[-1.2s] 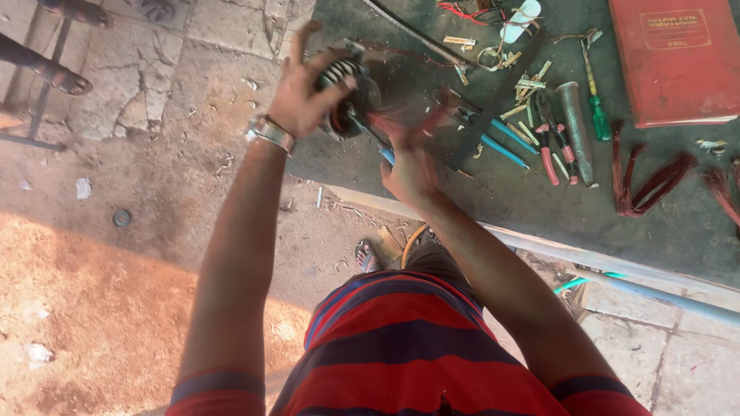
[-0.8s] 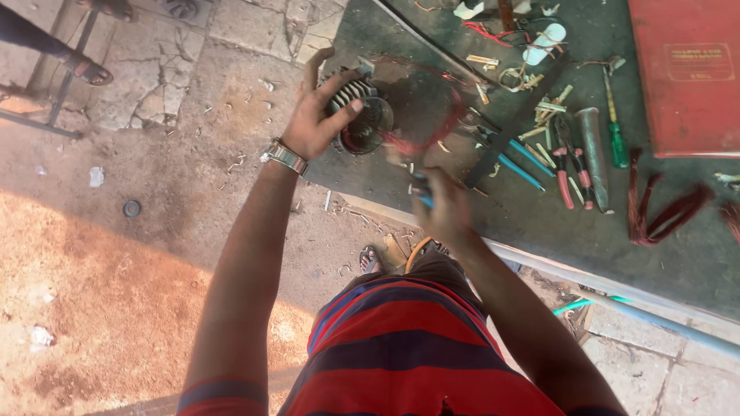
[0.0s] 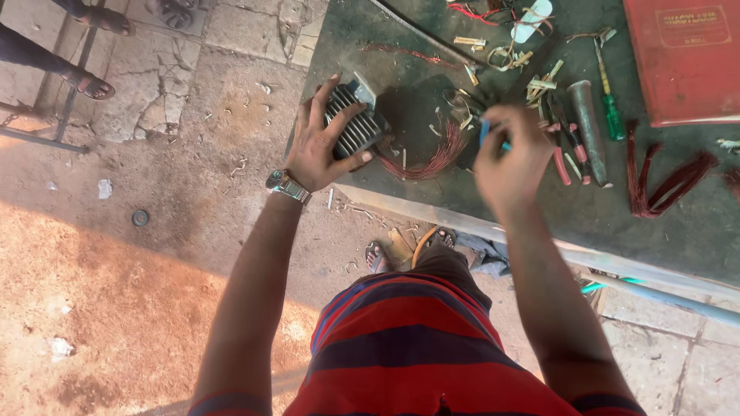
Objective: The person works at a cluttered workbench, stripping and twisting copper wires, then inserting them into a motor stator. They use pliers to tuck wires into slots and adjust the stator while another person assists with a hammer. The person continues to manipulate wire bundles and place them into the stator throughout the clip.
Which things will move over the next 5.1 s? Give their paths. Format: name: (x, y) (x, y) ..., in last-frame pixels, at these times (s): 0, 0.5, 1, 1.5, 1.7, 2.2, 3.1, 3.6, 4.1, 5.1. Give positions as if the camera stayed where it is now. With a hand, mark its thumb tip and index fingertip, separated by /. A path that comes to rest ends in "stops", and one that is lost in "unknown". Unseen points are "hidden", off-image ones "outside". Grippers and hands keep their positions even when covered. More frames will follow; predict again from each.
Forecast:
black finned motor stator: (350, 122) (344, 120) (345, 116) (337, 123) (329, 122) (335, 124) (345, 124) stops
blue-handled cutting pliers: (486, 122) (496, 111) stops
thin copper wire strand: hidden hidden hidden hidden hidden hidden (382, 144) (426, 154) (509, 126) hidden
left hand: (370, 153)/(357, 102) (363, 142)/(347, 99) (377, 124)/(365, 80) (362, 119)/(345, 90) (356, 117)/(337, 93) (363, 105)/(340, 87) (367, 93)/(346, 80) (370, 92)/(348, 78) (371, 88)/(346, 77) (365, 91)/(342, 79)
right hand: (498, 132)/(490, 119) (368, 153)/(370, 152) (360, 143)/(360, 127) (344, 143)/(341, 125) (341, 142)/(339, 125) (346, 142)/(352, 131) (371, 160)/(376, 159) (444, 165)/(450, 166) (571, 121)/(568, 127) outside

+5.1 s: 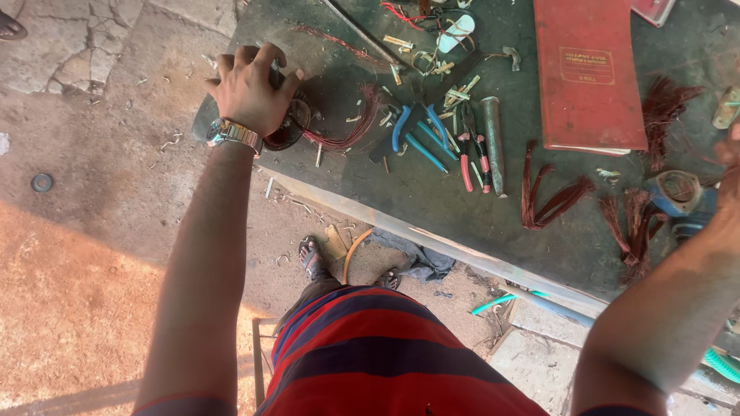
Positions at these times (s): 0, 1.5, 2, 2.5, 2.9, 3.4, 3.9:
black finned motor stator: (279, 106) (297, 102) (293, 106) (284, 106) (273, 106) (271, 96) (293, 94)
thin copper wire strand: hidden (331, 36) (345, 47) stops
left hand: (300, 77)/(279, 61) (329, 92)/(313, 71) (321, 87)/(295, 60) (313, 110)/(290, 66) (302, 109)/(278, 65) (307, 90)/(277, 55) (328, 88)/(297, 54)
right hand: (728, 112)/(732, 116) (342, 49)/(351, 18) (309, 138)/(321, 125) (294, 125)/(301, 133) (288, 132)/(293, 136) (301, 120)/(305, 107) (314, 116)/(316, 105)

